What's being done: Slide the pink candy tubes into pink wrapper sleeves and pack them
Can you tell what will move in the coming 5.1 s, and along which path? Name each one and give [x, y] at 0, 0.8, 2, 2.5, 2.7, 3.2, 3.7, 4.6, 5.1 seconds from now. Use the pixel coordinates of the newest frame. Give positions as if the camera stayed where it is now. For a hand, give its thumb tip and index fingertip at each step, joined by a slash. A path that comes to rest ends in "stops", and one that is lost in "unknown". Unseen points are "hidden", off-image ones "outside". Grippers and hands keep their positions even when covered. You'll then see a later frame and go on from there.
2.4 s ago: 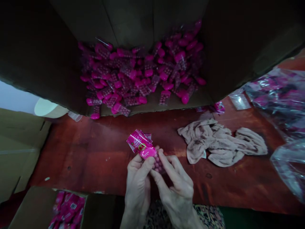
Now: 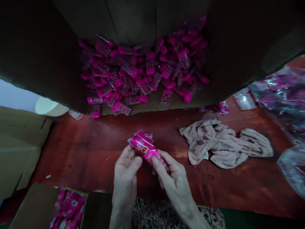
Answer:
clear candy tube with pink cap: [156, 160] [156, 166] [153, 161] [152, 164] [149, 161] [150, 160] [150, 160] [149, 165] [148, 164]
pink printed wrapper sleeve: [143, 147] [145, 157] [143, 148] [141, 151] [137, 147] [138, 146] [137, 145] [141, 148] [136, 150]
left hand: [140, 154]/[137, 141] [138, 152]/[139, 150] [148, 157]/[149, 149] [149, 158]/[151, 146] [143, 151]/[148, 148] [144, 157]/[153, 152] [145, 158]/[153, 150] [140, 158]/[152, 153] [130, 148]/[144, 145]
right hand: [155, 159]/[150, 155] [156, 161]/[155, 171] [150, 167]/[147, 165] unknown

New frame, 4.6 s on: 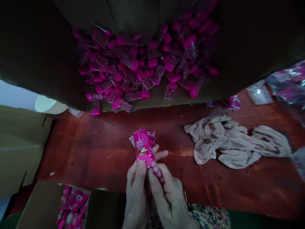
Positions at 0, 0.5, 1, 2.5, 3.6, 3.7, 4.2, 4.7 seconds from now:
clear candy tube with pink cap: [152, 166] [151, 166] [150, 160] [170, 146] [170, 146] [170, 146] [163, 157] [160, 158]
pink printed wrapper sleeve: [143, 147] [138, 150] [139, 149] [140, 157] [135, 155] [128, 154] [138, 151] [140, 149]
left hand: [142, 159]/[155, 153] [131, 148]/[147, 144] [140, 149]/[149, 145] [139, 150]/[148, 146] [132, 146]/[140, 144] [126, 146]/[133, 143] [135, 143]/[140, 140] [137, 142]/[143, 138]
right hand: [153, 176]/[146, 167] [152, 166]/[154, 181] [153, 164]/[154, 176] [151, 158]/[153, 154] [173, 154]/[159, 146] [179, 150]/[170, 140] [161, 157]/[162, 149] [159, 160]/[160, 150]

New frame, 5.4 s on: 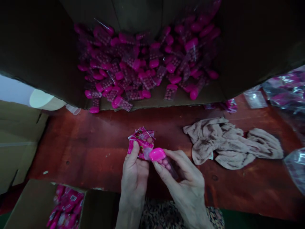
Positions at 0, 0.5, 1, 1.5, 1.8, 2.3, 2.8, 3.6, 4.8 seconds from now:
clear candy tube with pink cap: [162, 161] [161, 161] [166, 160] [168, 160] [169, 159] [171, 174] [170, 206] [156, 203] [150, 186]
pink printed wrapper sleeve: [140, 149] [141, 150] [146, 146] [152, 145] [152, 147] [153, 156] [150, 174] [143, 163] [140, 156]
left hand: [137, 141]/[145, 138] [139, 141]/[145, 141] [149, 147]/[149, 142] [158, 148]/[158, 145] [163, 153]/[161, 148] [168, 164]/[171, 157] [170, 193]/[172, 192] [148, 175]/[160, 169] [143, 166]/[154, 160]
right hand: [160, 161]/[161, 152] [160, 162]/[160, 153] [161, 161]/[164, 154] [164, 163]/[163, 155] [164, 164]/[165, 156] [162, 174]/[168, 168] [161, 194]/[167, 187] [160, 193]/[158, 188] [153, 180]/[153, 177]

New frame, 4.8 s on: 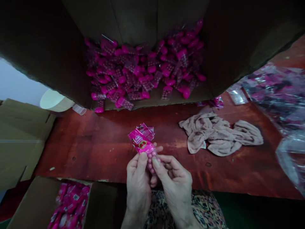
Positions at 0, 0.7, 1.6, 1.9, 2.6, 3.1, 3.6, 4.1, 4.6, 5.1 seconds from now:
pink printed wrapper sleeve: [142, 143] [136, 141] [144, 147] [144, 145] [143, 151] [143, 149] hidden hidden hidden hidden
left hand: [144, 150]/[154, 146] [140, 151]/[149, 147] [147, 159]/[156, 156] [141, 153]/[151, 150] [142, 151]/[149, 148] [139, 147]/[143, 146] unknown
right hand: [153, 161]/[153, 160] [150, 161]/[151, 147] [156, 165]/[156, 154] [145, 170]/[150, 154] [147, 171]/[151, 161] [155, 161]/[157, 157] [175, 151]/[170, 144] [204, 130]/[201, 133] [209, 128]/[205, 134] [208, 130]/[203, 126]

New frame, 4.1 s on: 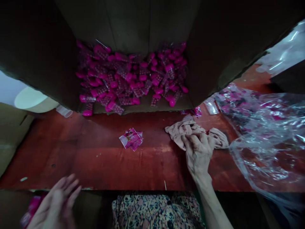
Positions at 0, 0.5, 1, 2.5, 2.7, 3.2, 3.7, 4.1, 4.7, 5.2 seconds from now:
clear candy tube with pink cap: [155, 100] [155, 100] [155, 100] [155, 100] [155, 100] [155, 100] [155, 100] [150, 112] [136, 140] [133, 145]
pink printed wrapper sleeve: hidden [132, 139] [132, 137] [139, 157] [139, 158] [134, 153] [125, 147] [111, 145] [109, 134] [118, 136]
left hand: [73, 183]/[72, 177] [183, 138]/[190, 129] [131, 134]/[131, 132] [141, 153]/[139, 150] [142, 154]/[138, 150] [135, 150]/[135, 147] [125, 146]/[125, 142] [109, 140]/[108, 141] [105, 130]/[105, 131] [113, 130]/[116, 130]
right hand: [186, 136]/[184, 138] [190, 134]/[187, 139] [189, 136]/[186, 132] [145, 156]/[148, 168] [144, 156]/[148, 170] [138, 158]/[139, 161] [132, 151]/[133, 162] [148, 102]/[152, 99] [133, 144]/[139, 128] [134, 150]/[135, 135]

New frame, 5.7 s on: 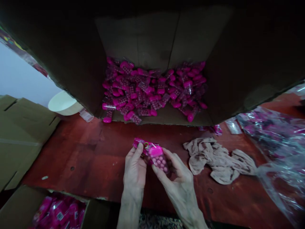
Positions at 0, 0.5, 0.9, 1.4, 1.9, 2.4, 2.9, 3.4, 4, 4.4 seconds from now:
clear candy tube with pink cap: [159, 160] [163, 161] [165, 161] [175, 169] [173, 173] [169, 171] [167, 168] [168, 167] [164, 166] [162, 166]
pink printed wrapper sleeve: [143, 148] [148, 147] [151, 144] [158, 149] [163, 148] [157, 148] stops
left hand: [142, 143]/[143, 143] [155, 148]/[155, 142] [158, 148]/[160, 143] [165, 159]/[164, 154] [170, 165]/[169, 160] [167, 161]/[166, 160] [163, 158]/[162, 153] [163, 156]/[164, 153] [163, 158]/[163, 158] [158, 159]/[161, 158]
right hand: [159, 164]/[161, 149] [162, 166]/[163, 150] [163, 166]/[165, 150] [170, 172]/[177, 153] [168, 177]/[174, 156] [164, 175]/[168, 157] [163, 174]/[165, 156] [165, 174]/[167, 153] [161, 174]/[162, 158] [160, 174]/[159, 159]

